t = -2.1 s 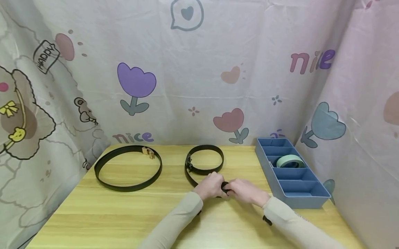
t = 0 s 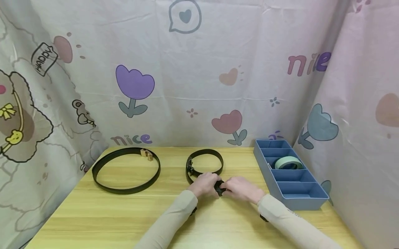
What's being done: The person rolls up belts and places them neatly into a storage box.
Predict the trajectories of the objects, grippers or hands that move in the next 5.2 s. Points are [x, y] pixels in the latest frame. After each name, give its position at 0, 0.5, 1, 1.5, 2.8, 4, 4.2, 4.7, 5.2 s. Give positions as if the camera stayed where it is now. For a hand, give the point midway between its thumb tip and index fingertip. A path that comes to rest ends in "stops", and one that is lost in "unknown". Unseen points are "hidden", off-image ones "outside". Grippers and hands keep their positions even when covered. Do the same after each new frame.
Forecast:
black belt with dark metal buckle: [205, 171] [206, 172] [207, 172] [207, 174] [216, 174] stops
left hand: [216, 195] [217, 193] [215, 197] [218, 194] [213, 197] [206, 196] [208, 196] stops
right hand: [219, 196] [217, 196] [217, 198] [217, 197] [236, 168] [233, 171] [218, 183] [211, 195] [211, 196]

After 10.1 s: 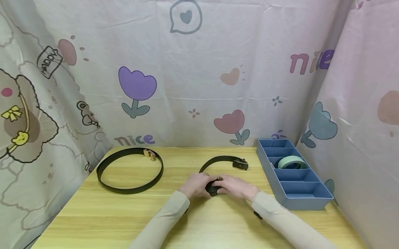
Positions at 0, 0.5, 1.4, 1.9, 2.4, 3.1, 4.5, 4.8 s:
right hand: [210, 192] [208, 193] [210, 191] [208, 193] [209, 193] [209, 191] [208, 187] [211, 179]

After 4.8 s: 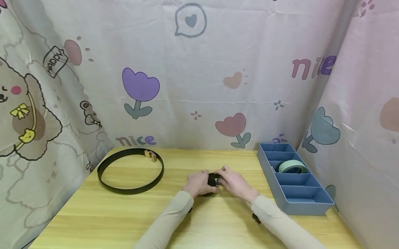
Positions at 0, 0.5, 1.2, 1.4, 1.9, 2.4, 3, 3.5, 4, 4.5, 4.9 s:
black belt with dark metal buckle: [213, 181] [213, 181] [210, 182] [211, 182] [212, 183] [211, 183] [214, 186] [228, 182] [241, 172] [258, 167] [278, 165]
left hand: [210, 186] [212, 180] [206, 186] [207, 187] [205, 188] [205, 188] [211, 192] [217, 189] [223, 194] [237, 200] [245, 189]
right hand: [212, 181] [219, 188] [211, 186] [210, 186] [210, 189] [209, 191] [210, 195] [219, 185] [231, 174] [252, 163] [272, 161]

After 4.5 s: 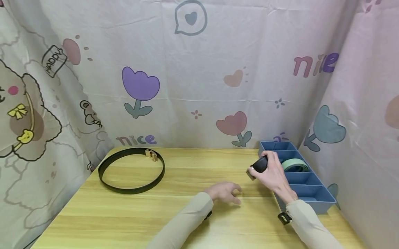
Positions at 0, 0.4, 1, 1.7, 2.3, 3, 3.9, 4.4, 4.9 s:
black belt with dark metal buckle: [259, 166] [280, 164] [296, 169] [295, 179] [290, 178] [298, 179] stops
left hand: [239, 199] [246, 188] [272, 200] [279, 206] [268, 202] [220, 191] [162, 164] [157, 161] [156, 163]
right hand: [253, 162] [274, 160] [292, 165] [283, 176] [290, 168] [252, 182] [229, 185] [224, 185] [221, 185]

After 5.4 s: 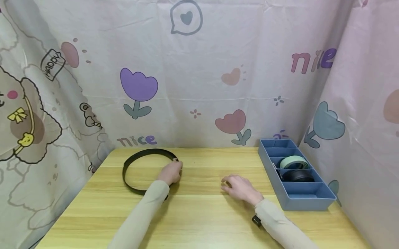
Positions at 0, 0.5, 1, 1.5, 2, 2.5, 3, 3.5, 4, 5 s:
black belt with gold buckle: [152, 172] [191, 171] [196, 173] [201, 171] [202, 172] [205, 173] [220, 178] [217, 173] [215, 172] [209, 172]
left hand: [175, 175] [202, 195] [211, 198] [203, 182] [213, 190] [207, 203] [187, 198] [182, 181] [206, 206] [211, 207]
right hand: [218, 186] [215, 179] [219, 181] [218, 190] [209, 176] [222, 179] [239, 180] [234, 169] [227, 186] [214, 199]

